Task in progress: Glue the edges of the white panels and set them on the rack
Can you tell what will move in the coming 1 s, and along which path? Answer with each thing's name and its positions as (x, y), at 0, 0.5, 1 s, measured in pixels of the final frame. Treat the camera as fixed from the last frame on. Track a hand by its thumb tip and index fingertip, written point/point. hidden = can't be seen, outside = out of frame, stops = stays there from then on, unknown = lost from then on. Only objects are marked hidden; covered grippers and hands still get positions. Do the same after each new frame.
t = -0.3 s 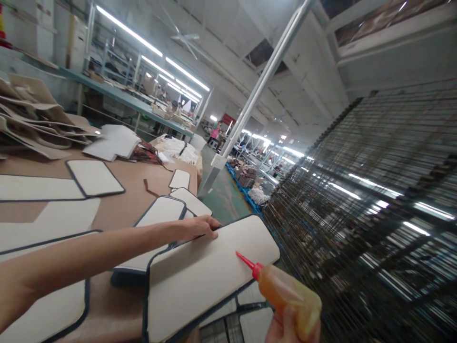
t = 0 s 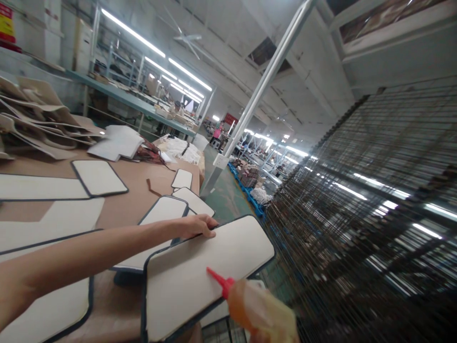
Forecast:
left hand: (216, 241)/(222, 238) (213, 239)/(218, 237) (219, 248)/(227, 246)

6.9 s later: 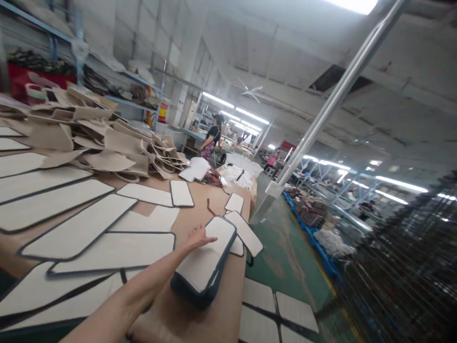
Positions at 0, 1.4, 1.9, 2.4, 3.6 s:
white panel with dark edging: (207, 253) hidden hidden outside outside

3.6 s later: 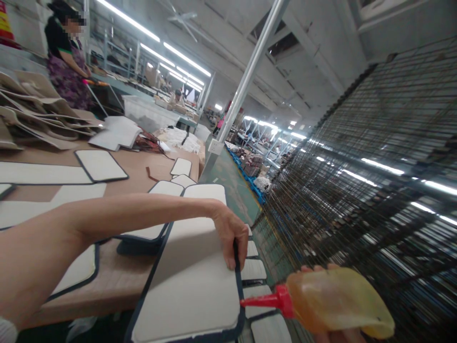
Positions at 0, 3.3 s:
glue bottle with red nozzle: (334, 301) (277, 269)
white panel with dark edging: (193, 272) (151, 242)
left hand: (230, 273)/(237, 279) (189, 213)/(184, 217)
right hand: (346, 292)/(335, 273) (269, 270)/(269, 256)

